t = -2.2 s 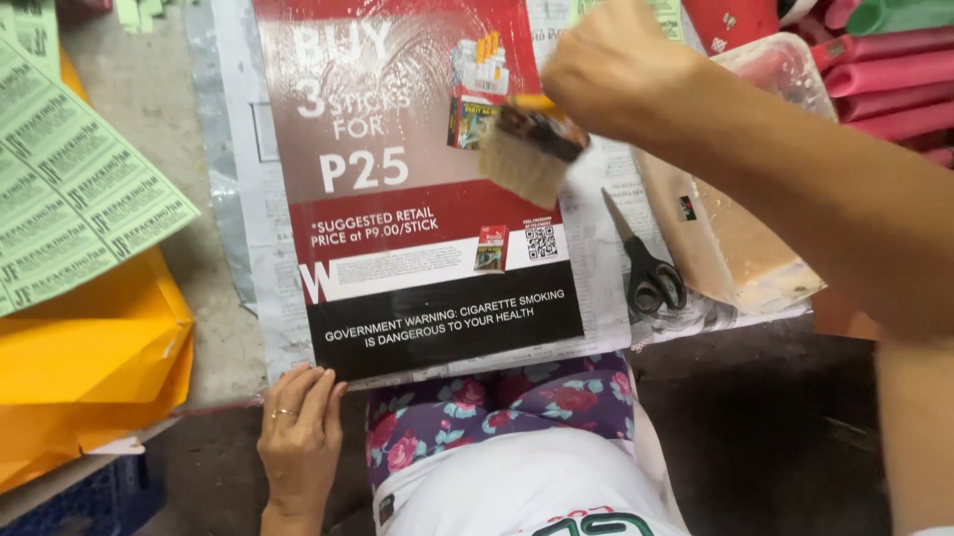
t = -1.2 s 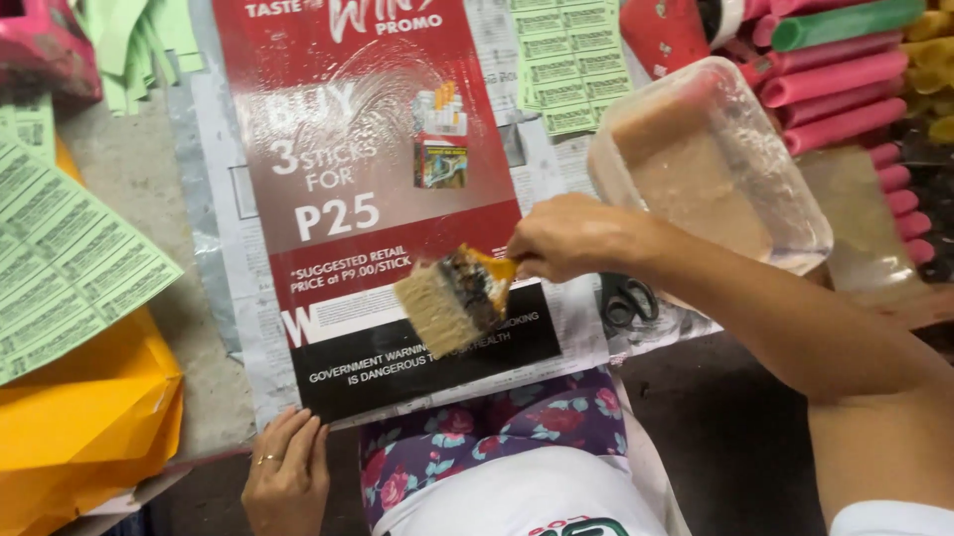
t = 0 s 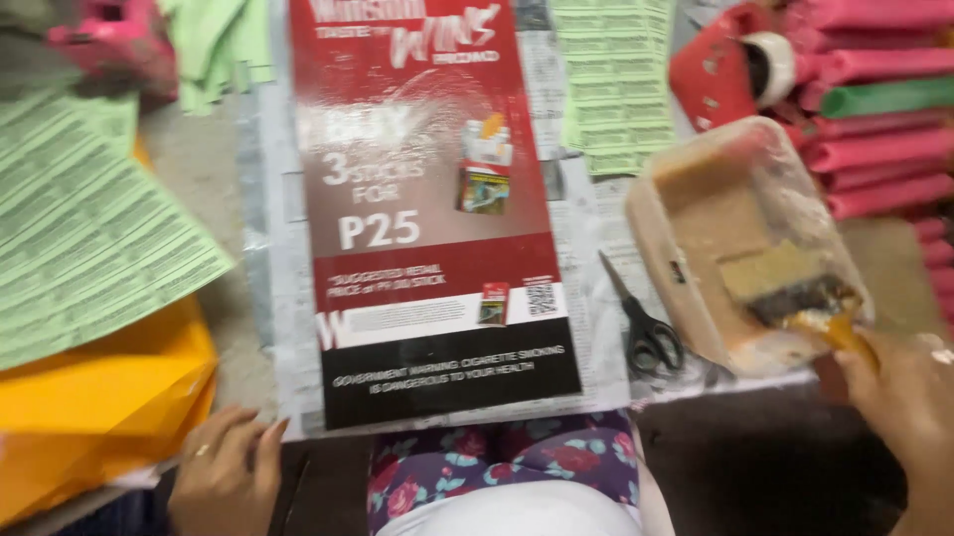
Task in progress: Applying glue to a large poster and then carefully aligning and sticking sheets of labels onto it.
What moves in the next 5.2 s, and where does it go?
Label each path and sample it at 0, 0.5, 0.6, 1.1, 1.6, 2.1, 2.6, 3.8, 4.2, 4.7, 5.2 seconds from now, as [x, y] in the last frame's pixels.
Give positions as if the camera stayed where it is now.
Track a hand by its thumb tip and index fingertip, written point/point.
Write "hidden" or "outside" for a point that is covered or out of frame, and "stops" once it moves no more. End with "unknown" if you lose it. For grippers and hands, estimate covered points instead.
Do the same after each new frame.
wide glue brush with yellow handle: [815, 310] [795, 296] [780, 299] stops
large green label sheet: [86, 238] [26, 229] [31, 227] outside outside outside [2, 330] [29, 328] [39, 329] [19, 330] outside
large green label sheet: hidden hidden hidden hidden hidden hidden hidden hidden hidden [252, 399] [142, 243]
left hand: [277, 416]/[263, 425] [205, 299]/[179, 289] [188, 284]/[174, 288] [75, 281]/[79, 283] [168, 431]/[161, 415] [225, 336]/[179, 323] [194, 339]/[168, 325] [199, 360]/[170, 335] [194, 356]/[186, 349] [222, 370]/[203, 368] [2, 386]/outside
right hand: [841, 355]/[852, 341] [786, 339]/[795, 293] [727, 361]/[726, 309] [558, 364]/[541, 318] [187, 264]/[172, 281] [125, 272]/[120, 269] [170, 276]/[136, 281] [171, 313]/[150, 311] [184, 343]/[172, 308] [168, 339]/[159, 300] [170, 271]/[162, 267]

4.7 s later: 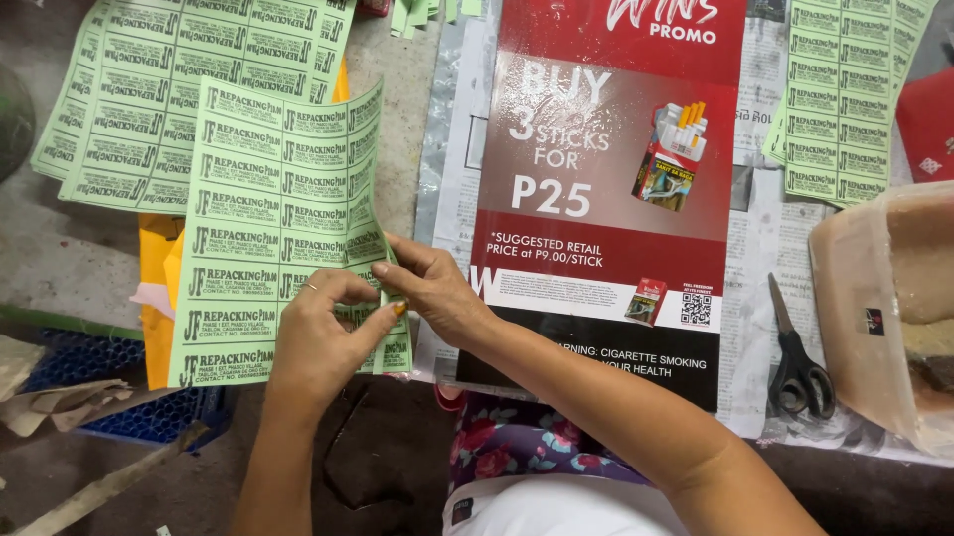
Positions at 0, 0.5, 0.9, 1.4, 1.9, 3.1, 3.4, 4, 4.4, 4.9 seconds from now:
large green label sheet: [283, 235] [198, 181] [248, 226] [229, 259] [283, 235] [633, 51] [635, 2] [627, 4] [614, 15] [616, 12]
large green label sheet: [391, 339] [312, 161] [238, 91] stops
left hand: [391, 309]/[372, 302] [249, 284]/[232, 290] [301, 333]/[306, 335] [207, 398]/[129, 394] [227, 271]/outside [513, 41]/[507, 47] outside outside [612, 0]/outside [612, 0]/outside
right hand: [366, 270]/[356, 227] [355, 199]/[344, 192] [408, 105]/[378, 132] [395, 181]/[386, 145] [382, 186]/[278, 133] [746, 82]/[763, 43] [745, 32]/outside outside outside outside

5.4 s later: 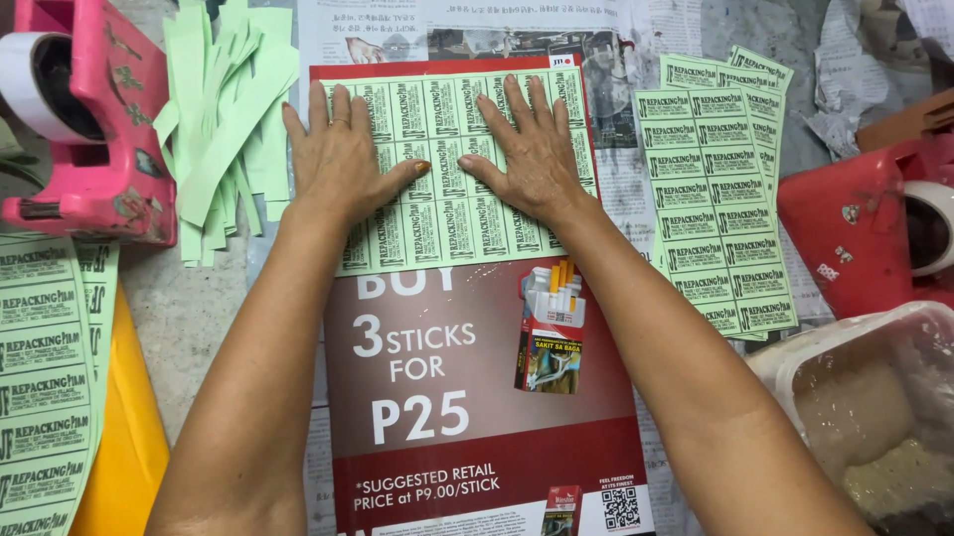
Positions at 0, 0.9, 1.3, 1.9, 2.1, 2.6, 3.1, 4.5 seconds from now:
large green label sheet: [39, 380] [39, 380] [39, 380] [39, 380] [39, 380] outside outside [287, 517]
left hand: [431, 161]/[357, 94] [422, 167]/[368, 104] [401, 230]/[363, 140] [331, 270]/[323, 202] [173, 304]/[157, 287] outside outside outside
right hand: [464, 161]/[480, 96] [490, 131]/[533, 75] [453, 216]/[461, 138] [587, 246]/[576, 174] [613, 270]/[598, 205] outside outside outside/[489, 535]

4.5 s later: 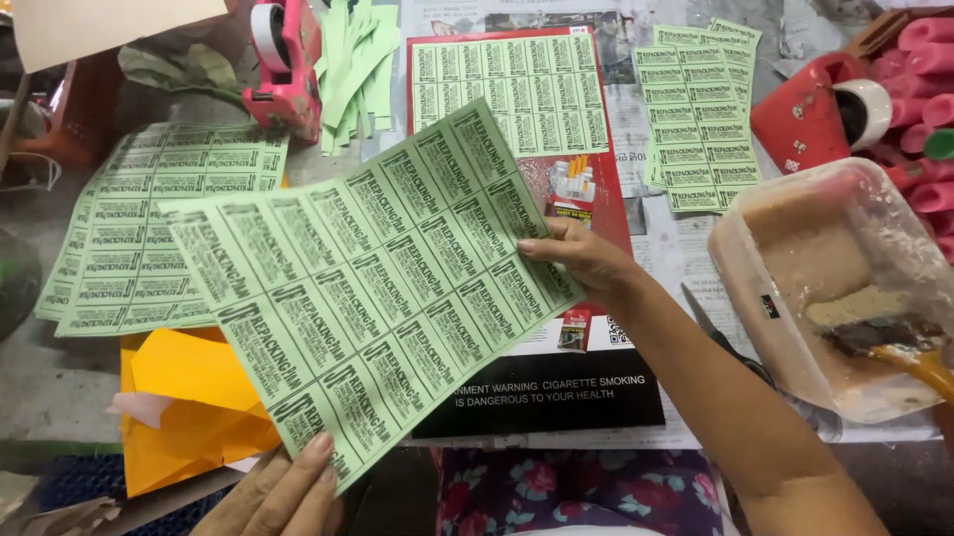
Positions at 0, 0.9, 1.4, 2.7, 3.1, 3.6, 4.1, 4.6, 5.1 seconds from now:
large green label sheet: [385, 290] [338, 170] [514, 271] [522, 241] [519, 242] [520, 242] [517, 241] stops
left hand: [355, 494]/[332, 473] [198, 175]/[191, 201] [414, 274]/[409, 280] [507, 213]/[470, 180] [503, 217]/[468, 180] [501, 221]/[466, 181] [502, 222]/[465, 182] [503, 221]/[465, 183] [469, 221]/[442, 179]
right hand: [520, 255]/[519, 253] [603, 245]/[626, 181] [624, 257]/[629, 220] [516, 212]/[530, 169] stops

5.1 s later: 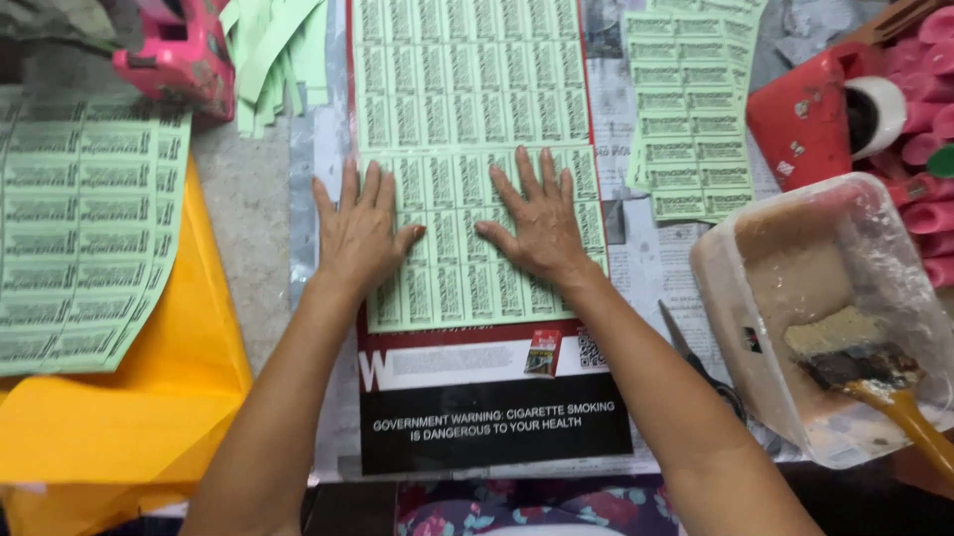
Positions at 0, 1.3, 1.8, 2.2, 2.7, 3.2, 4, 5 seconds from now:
narrow green label sheet: [689, 113] [689, 113] [690, 108] [692, 105] [706, 99] [708, 90] [710, 82] [708, 77]
left hand: [424, 228]/[391, 175] [388, 343]/[377, 280] [310, 462]/[288, 412] [333, 449]/[312, 406] [585, 296]/[576, 248] [660, 160]/[647, 161] [692, 171]/[682, 176] [702, 176]/[693, 176]
right hand: [472, 226]/[491, 168] [682, 189]/[680, 179] [670, 224]/[682, 207] [717, 168]/[691, 148] [734, 146]/[724, 103] [695, 156]/[682, 117] [702, 176]/[695, 150] [699, 147]/[698, 143]

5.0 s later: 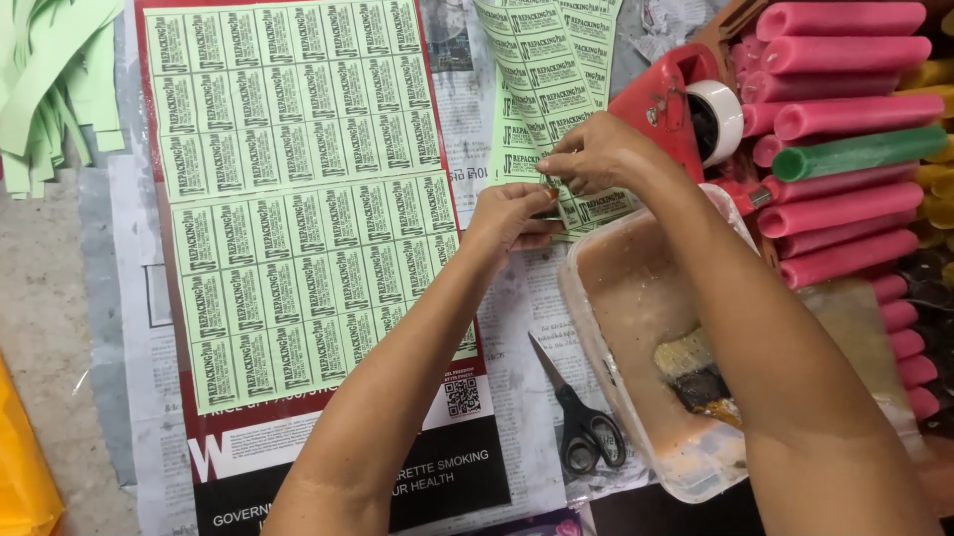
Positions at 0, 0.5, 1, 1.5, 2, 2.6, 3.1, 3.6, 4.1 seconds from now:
narrow green label sheet: [543, 89] [540, 96] [540, 90] [544, 91] [541, 87] [597, 67] [317, 205] outside outside
left hand: [553, 197]/[552, 193] [557, 191]/[549, 192] [559, 186]/[551, 190] [563, 200]/[557, 194] [561, 190]/[556, 202] [534, 195]/[495, 156] [238, 264]/[258, 225] outside/[72, 524] outside
right hand: [543, 167]/[550, 159] [548, 165]/[556, 150] [555, 183]/[555, 155] [555, 180]/[553, 156] [555, 188]/[551, 150] [626, 90]/[637, 18] [500, 272]/[481, 181] outside/[211, 517] [408, 521]/[396, 472]

